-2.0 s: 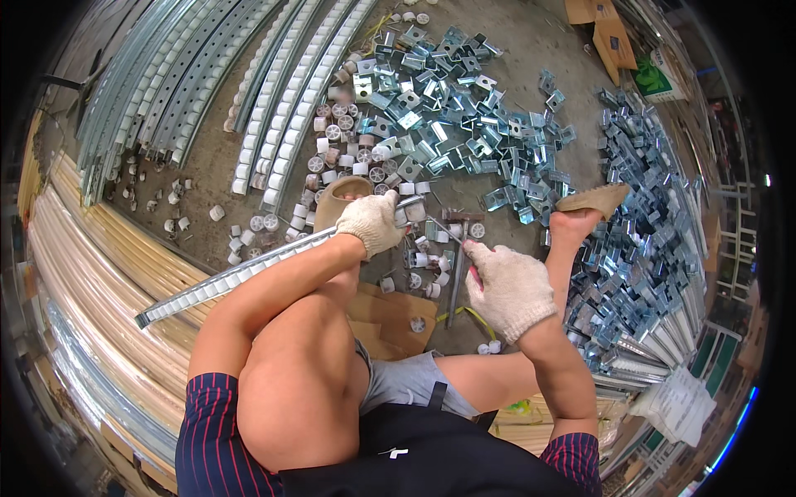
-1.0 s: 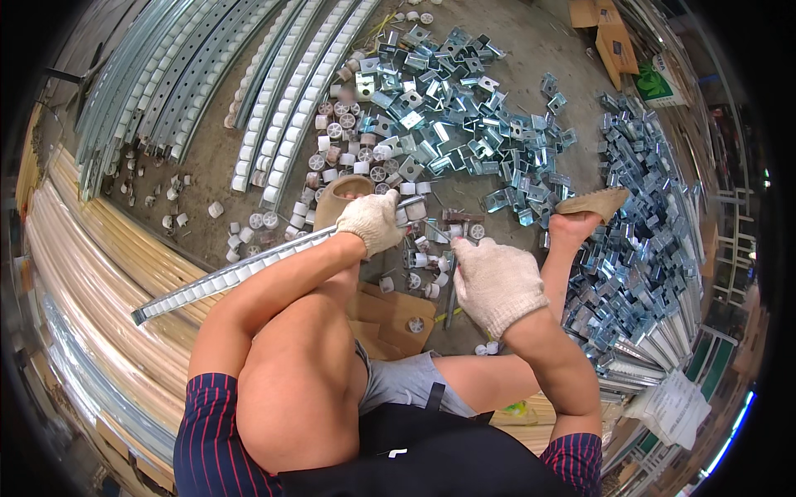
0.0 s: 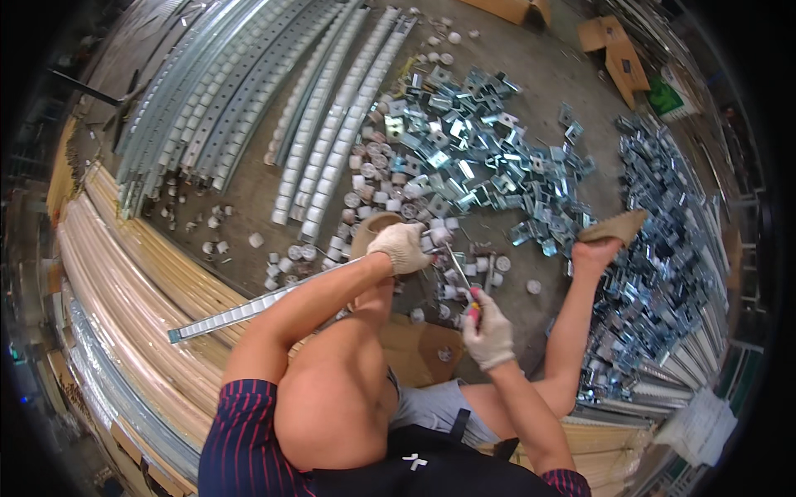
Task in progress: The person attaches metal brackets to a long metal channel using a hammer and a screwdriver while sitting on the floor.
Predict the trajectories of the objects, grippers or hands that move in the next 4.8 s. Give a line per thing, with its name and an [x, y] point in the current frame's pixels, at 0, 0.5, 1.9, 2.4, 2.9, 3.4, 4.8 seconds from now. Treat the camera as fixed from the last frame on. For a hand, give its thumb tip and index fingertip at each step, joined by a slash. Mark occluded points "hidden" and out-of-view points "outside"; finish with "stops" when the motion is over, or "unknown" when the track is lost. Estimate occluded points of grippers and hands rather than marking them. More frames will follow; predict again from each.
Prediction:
long metal channel with white rollers: [298, 288] [303, 283] [311, 280] stops
screwdriver with yellow and purple handle: [468, 287] [450, 287] [472, 255] [470, 259] [432, 251] [434, 247] [438, 241]
left hand: [433, 257]/[420, 239] [428, 258]/[419, 233] [424, 245]/[430, 223] [422, 238]/[426, 224] [417, 232]/[418, 224] [421, 236]/[421, 225] [423, 230]/[418, 221]
right hand: [471, 316]/[477, 290] [447, 305]/[454, 286] [459, 273]/[480, 252] [460, 272]/[471, 258] [424, 261]/[432, 240] [419, 254]/[425, 238] [421, 250]/[423, 240]

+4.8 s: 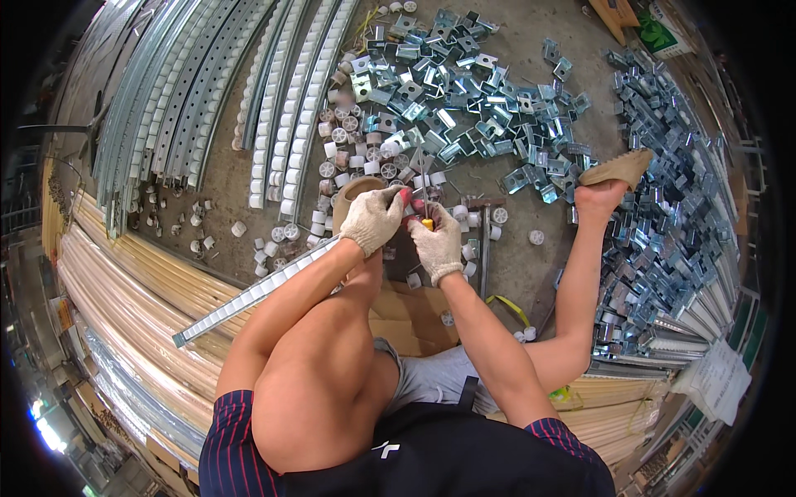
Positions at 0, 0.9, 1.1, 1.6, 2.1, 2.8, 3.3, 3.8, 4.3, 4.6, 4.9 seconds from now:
screwdriver with yellow and purple handle: [427, 209] [423, 209] [419, 212] [412, 211] stops
left hand: [408, 200]/[403, 189] [403, 201]/[401, 192] [403, 204]/[403, 193] [400, 205]/[400, 195] [398, 206]/[399, 193] [401, 214]/[401, 193] [405, 213]/[400, 195] [395, 210]/[398, 194] [383, 213]/[392, 192] [390, 201]/[392, 193] [381, 199]/[384, 193]

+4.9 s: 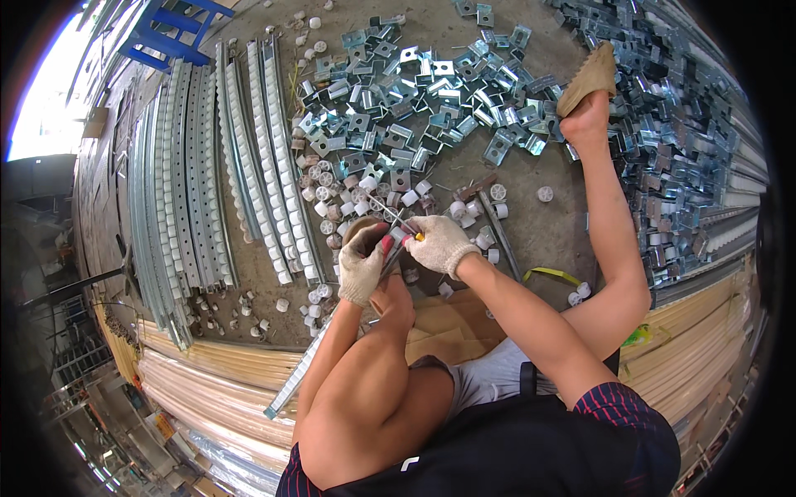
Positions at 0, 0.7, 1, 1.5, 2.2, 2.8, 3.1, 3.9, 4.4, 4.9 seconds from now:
long metal channel with white rollers: [331, 316] [329, 319] [328, 320] [331, 319] [334, 314] [347, 309] [329, 328] [349, 326] [348, 324] [346, 333]
screwdriver with yellow and purple handle: [408, 227] [407, 224] [406, 222] [407, 223] [480, 238] [475, 245] stops
shiny metal bracket: hidden hidden hidden hidden hidden hidden hidden [527, 140] [503, 160] [465, 220]
left hand: [379, 233]/[380, 226] [380, 243]/[378, 235] [383, 245]/[380, 235] [367, 234]/[370, 235] [416, 248]/[400, 218] [427, 248]/[411, 223] [424, 247]/[410, 230] [436, 257]/[417, 239] [442, 260]/[415, 235] [441, 266]/[421, 239]
right hand: [405, 238]/[409, 235] [406, 237]/[410, 234] [405, 236]/[411, 231] [405, 238]/[409, 232] [478, 252]/[485, 224] [427, 217]/[424, 208] [482, 182]/[475, 179] [525, 152]/[533, 132] [503, 165]/[517, 144] [462, 219]/[467, 197]

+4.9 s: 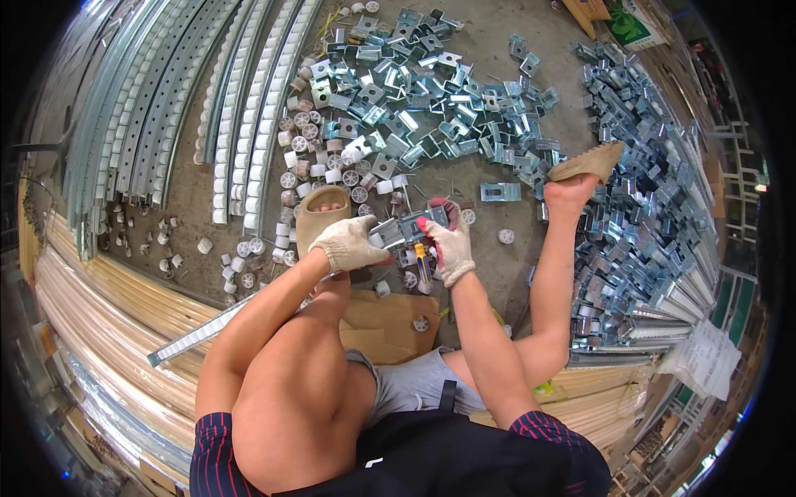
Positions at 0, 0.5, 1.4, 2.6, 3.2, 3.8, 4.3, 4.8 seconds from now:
long metal channel with white rollers: [266, 292] [273, 291] [270, 298] [273, 283] [262, 283] [256, 291] [262, 292] [244, 281]
hammer with metal handle: hidden hidden hidden [495, 225] [495, 227] [427, 242] [462, 237] hidden
shiny metal bracket: [422, 224] [405, 229] [397, 239] [398, 221] [396, 217] [391, 224] [367, 239] hidden
left hand: [387, 257]/[372, 225] [389, 257]/[374, 231] [383, 263]/[377, 239] [382, 250]/[380, 215] [378, 250]/[366, 207] [381, 261]/[361, 207] [351, 272]/[344, 227] [247, 300]/[235, 277]
right hand: [420, 222]/[432, 204] [418, 213]/[427, 206] [413, 220]/[422, 212] [480, 262]/[472, 249] [471, 268]/[463, 252] [447, 286]/[436, 264] [456, 276]/[469, 256] [360, 232]/[339, 205]

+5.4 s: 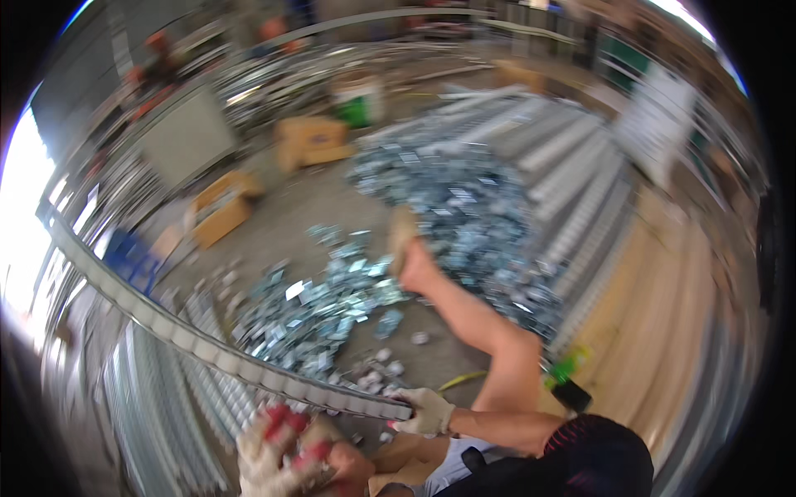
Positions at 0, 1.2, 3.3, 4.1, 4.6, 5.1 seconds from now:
left hand: [342, 471]/[323, 432] [373, 456]/[369, 424] [379, 444]/[381, 427] [427, 476]/[424, 447] [417, 469]/[412, 447] [393, 472]/[389, 451]
right hand: [401, 422]/[400, 401] [422, 274]/[415, 257] [614, 438]/[632, 447] [615, 436]/[633, 440] [615, 446]/[631, 454] [604, 427]/[624, 433]

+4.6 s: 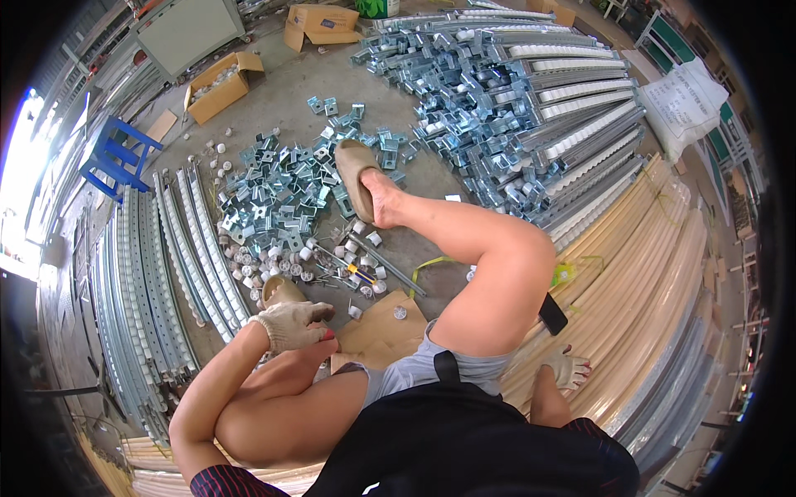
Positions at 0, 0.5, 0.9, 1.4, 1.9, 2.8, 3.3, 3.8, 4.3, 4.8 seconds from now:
square brown cardboard sheet: [363, 342] [363, 342] [363, 342] [363, 342] [375, 349] [396, 190] [311, 76] [413, 119] [386, 143] [386, 143]
left hand: [329, 334]/[328, 313] [308, 339]/[309, 320] [339, 324]/[338, 303] [309, 329]/[307, 322] [385, 369]/[380, 346] [324, 182]/[324, 177] [250, 117]/[249, 117] [394, 150]/[380, 145] [326, 183]/[312, 182] [236, 225]/[227, 211]
right hand: [563, 349]/[580, 363] [549, 325]/[571, 336] [537, 300]/[563, 304] [570, 349]/[595, 364] [569, 357]/[596, 372] [576, 398]/[607, 396] [570, 365]/[596, 376] [566, 357]/[592, 370] [567, 355]/[589, 366] [529, 267]/[542, 258]

